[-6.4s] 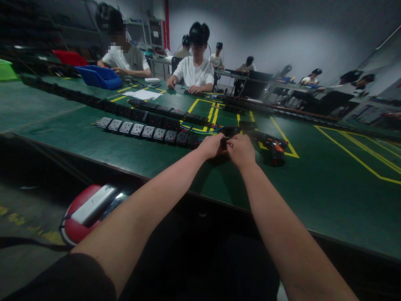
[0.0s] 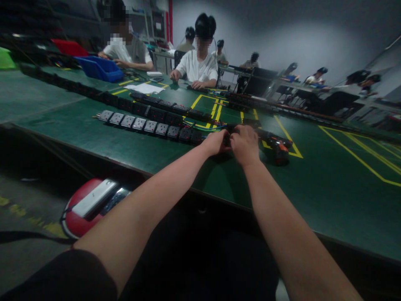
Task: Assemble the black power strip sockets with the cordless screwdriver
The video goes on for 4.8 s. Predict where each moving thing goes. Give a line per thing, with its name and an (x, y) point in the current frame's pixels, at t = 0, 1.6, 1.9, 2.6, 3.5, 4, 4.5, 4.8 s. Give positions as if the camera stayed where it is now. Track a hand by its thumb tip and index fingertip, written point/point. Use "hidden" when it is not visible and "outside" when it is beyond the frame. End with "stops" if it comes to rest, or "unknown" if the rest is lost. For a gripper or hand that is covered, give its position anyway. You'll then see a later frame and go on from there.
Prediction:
right hand: (232, 139)/(228, 139) (232, 141)/(227, 142) (237, 141)/(231, 139) (236, 143)/(231, 143) (234, 146)/(229, 148) (236, 144)/(230, 145) (234, 145)/(226, 146) (234, 146)/(226, 148)

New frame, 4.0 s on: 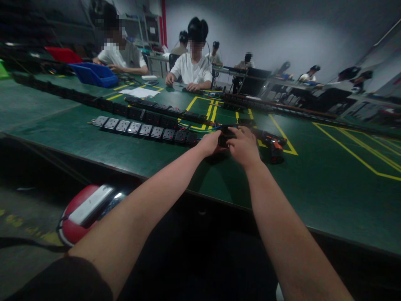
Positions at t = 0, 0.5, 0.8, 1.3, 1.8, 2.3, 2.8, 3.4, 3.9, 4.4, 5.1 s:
black and orange cordless screwdriver: (273, 145) (273, 145) (273, 145) (273, 145) (273, 145) (275, 143) (280, 145) (315, 129) hidden hidden (321, 135)
right hand: (230, 144)/(225, 146) (228, 145)/(221, 146) (229, 146)/(222, 148) (229, 145)/(222, 146) (251, 136)/(247, 133) (266, 147)/(277, 153) (274, 148)/(282, 149) (304, 139)/(309, 142) unknown

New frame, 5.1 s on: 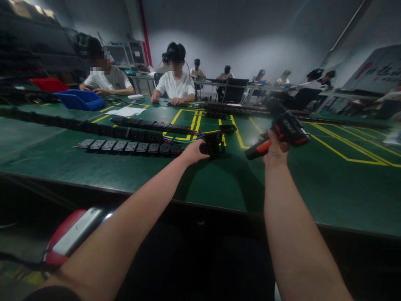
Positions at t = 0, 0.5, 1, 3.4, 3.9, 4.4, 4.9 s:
black and orange cordless screwdriver: (283, 132) (271, 132) (264, 134) (235, 146) stops
left hand: (209, 156)/(206, 146) (209, 155)/(208, 143) (207, 149)/(204, 138) stops
right hand: (267, 131)/(274, 130) (255, 133)/(263, 126) (249, 136)/(254, 131) (230, 153)/(226, 139) unknown

